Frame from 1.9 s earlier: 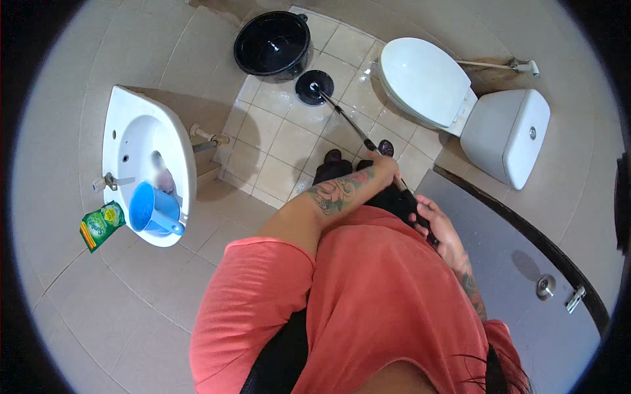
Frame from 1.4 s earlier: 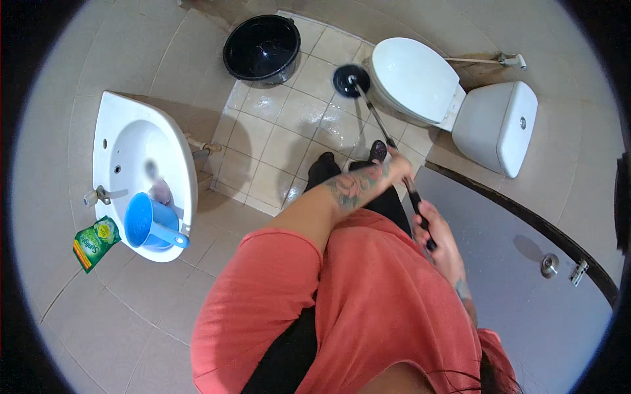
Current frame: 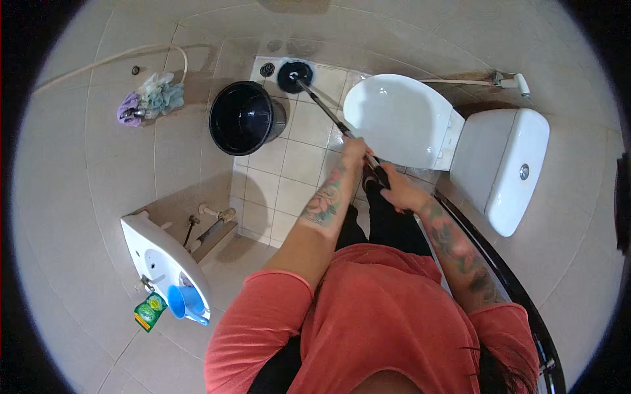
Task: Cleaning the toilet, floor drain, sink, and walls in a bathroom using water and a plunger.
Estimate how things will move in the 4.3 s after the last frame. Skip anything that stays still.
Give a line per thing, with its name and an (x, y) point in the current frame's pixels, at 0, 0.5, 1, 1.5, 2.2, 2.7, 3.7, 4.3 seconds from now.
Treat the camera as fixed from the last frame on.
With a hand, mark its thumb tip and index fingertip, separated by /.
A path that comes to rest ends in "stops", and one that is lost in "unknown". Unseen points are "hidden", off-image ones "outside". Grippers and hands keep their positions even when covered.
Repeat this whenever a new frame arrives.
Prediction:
long-handled mop with round black head: (335, 120) (332, 122) (361, 179) (342, 206) (295, 219) (274, 208) (278, 248) (284, 242)
left hand: (366, 141)/(359, 138) (351, 144)/(344, 136) (397, 209)/(389, 204) (383, 226)/(378, 217) (334, 214)/(337, 213) (305, 204)/(306, 208) (307, 234)/(314, 237) (309, 229)/(316, 232)
right hand: (386, 192)/(385, 168) (366, 192)/(369, 170) (396, 273)/(404, 249) (383, 294)/(387, 267) (343, 276)/(339, 251) (323, 257)/(310, 236) (322, 275)/(311, 259) (313, 276)/(315, 258)

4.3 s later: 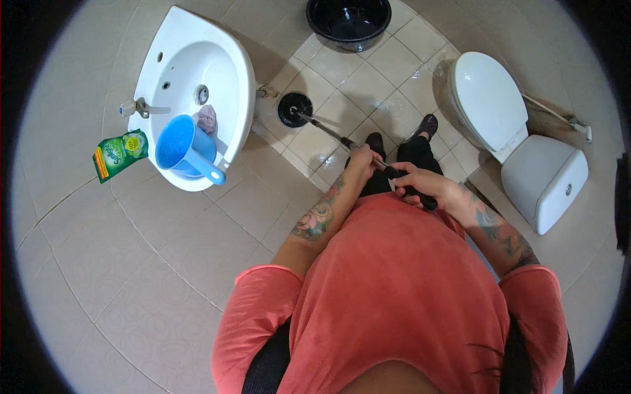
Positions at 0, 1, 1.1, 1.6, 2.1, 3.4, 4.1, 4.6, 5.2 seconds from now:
long-handled mop with round black head: (343, 140) (352, 97) (359, 102) (328, 128) (327, 154) (362, 167) (467, 104) (455, 140) (431, 156)
left hand: (364, 144)/(371, 150) (371, 111)/(372, 113) (380, 115)/(381, 117) (343, 133)/(345, 138) (349, 157)/(351, 158) (412, 193)/(402, 180) (497, 122)/(491, 112) (489, 148)/(483, 138) (462, 141)/(453, 138)
right hand: (391, 180)/(388, 165) (387, 146)/(399, 156) (391, 160)/(397, 164) (367, 191)/(366, 174) (381, 197)/(378, 181) (451, 208)/(437, 189) (546, 172)/(541, 149) (546, 187)/(536, 162) (521, 153)/(510, 139)

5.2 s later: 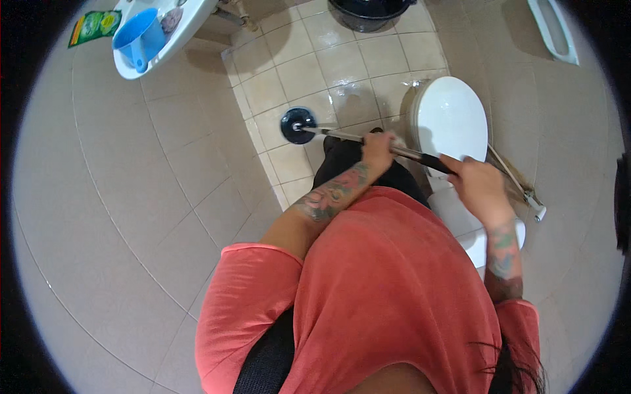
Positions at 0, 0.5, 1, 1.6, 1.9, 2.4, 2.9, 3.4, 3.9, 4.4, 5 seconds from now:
long-handled mop with round black head: (357, 139) (444, 118) (457, 62) (447, 34) (423, 82) (340, 142) (336, 170) (296, 165) (328, 166) (315, 134) (337, 149)
left hand: (401, 147)/(394, 140) (445, 149)/(455, 145) (438, 93)/(451, 89) (419, 67)/(428, 71) (370, 100)/(378, 105) (299, 135)/(299, 141) (307, 141)/(305, 152) (263, 136)/(259, 144) (308, 130)/(301, 138) (303, 80)/(293, 85) (334, 106)/(324, 107)
right hand: (452, 179)/(446, 160) (472, 218)/(478, 203) (479, 140)/(483, 125) (455, 86)/(459, 87) (386, 118)/(392, 121) (258, 188)/(271, 188) (252, 163)/(262, 170) (200, 197)/(212, 198) (250, 137)/(254, 147) (277, 63)/(267, 80) (317, 82)/(308, 93)

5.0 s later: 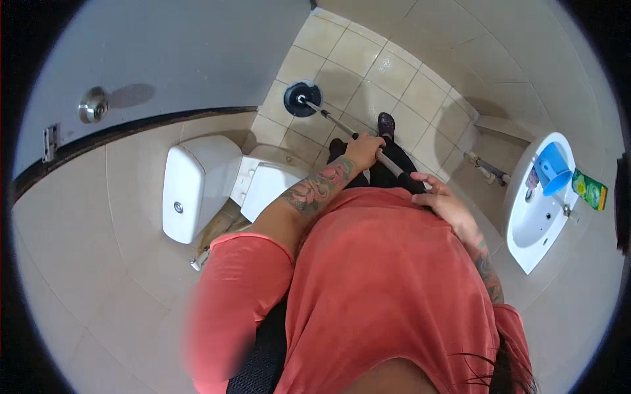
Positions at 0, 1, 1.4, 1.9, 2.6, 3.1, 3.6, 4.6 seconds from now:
long-handled mop with round black head: (351, 133) (447, 107) (448, 135) (383, 134) (436, 153) (485, 266) (487, 257) (482, 281)
door with metal knob: (158, 64) (158, 64) (158, 64) (158, 64) (158, 64) (158, 64) (158, 64) outside
left hand: (377, 153)/(382, 146) (447, 148)/(444, 138) (440, 181)/(444, 174) (384, 163)/(385, 151) (413, 164)/(424, 147) (394, 150)/(398, 129) (199, 108)/(192, 118) (93, 88)/(103, 75)
right hand: (414, 199)/(411, 176) (475, 200)/(471, 192) (459, 230)/(465, 216) (430, 204)/(429, 184) (431, 211)/(431, 197) (486, 293)/(482, 279) (525, 293)/(513, 285) (496, 261)/(491, 261)

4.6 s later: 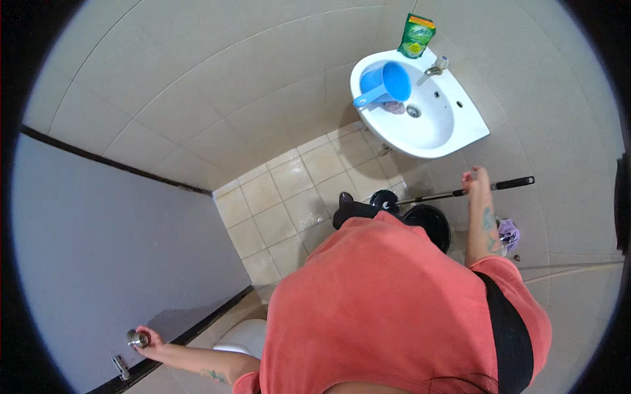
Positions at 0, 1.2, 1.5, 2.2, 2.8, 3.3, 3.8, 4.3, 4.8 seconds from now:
blue plastic water dipper: (385, 85) (390, 83) (390, 84) (409, 91) (418, 97) stops
small crumpled mauve scrubber: (394, 107) (394, 107) (393, 119) (436, 116) (456, 98) stops
purple mesh bath sponge: (509, 233) (509, 233) (509, 233) (509, 233) (502, 239) (525, 196) (400, 106) (412, 101) (412, 101)
door with metal knob: (123, 261) outside stops
left hand: (132, 340)/(132, 330) (356, 109)/(347, 88) (373, 109)/(367, 86) (397, 116)/(387, 98) (408, 134)/(400, 112) (402, 109)/(394, 108) (391, 107)/(386, 104) (387, 56)/(381, 55) (397, 35)/(393, 39)
right hand: (473, 165)/(472, 169) (418, 91)/(418, 85) (397, 122)/(397, 123) (436, 117)/(444, 119) (508, 244)/(515, 247) (541, 206)/(541, 205) (398, 110)/(397, 106) (421, 91)/(421, 92) (428, 124)/(431, 124)

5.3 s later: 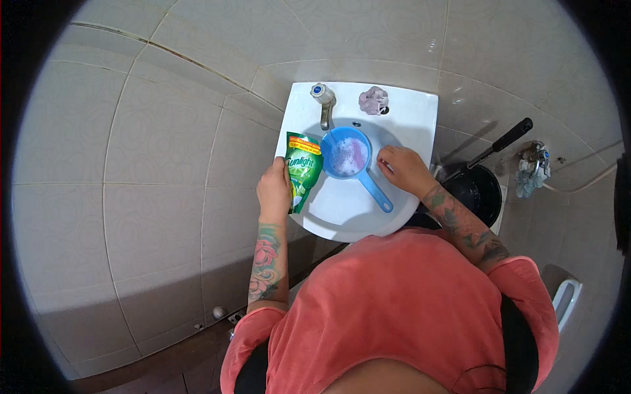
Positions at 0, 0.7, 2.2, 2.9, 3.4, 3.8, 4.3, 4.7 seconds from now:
green dish soap pouch: (303, 167) (305, 170) (276, 94) stops
purple mesh bath sponge: (348, 156) (348, 156) (348, 156) (361, 141) (348, 139) (337, 157) (336, 142) (404, 84)
left hand: (286, 164)/(282, 167) (286, 162)/(280, 168) (270, 101)/(276, 100) (363, 155)/(364, 147) (343, 131)/(341, 132) (322, 162)/(311, 157) (337, 153)/(320, 141) (379, 103)/(374, 90)
right hand: (382, 164)/(385, 163) (383, 167)/(385, 165) (378, 155)/(377, 148) (317, 89)/(324, 81) (350, 141)/(346, 131) (347, 155)/(338, 147) (336, 131)/(336, 126) (402, 105)/(402, 92)

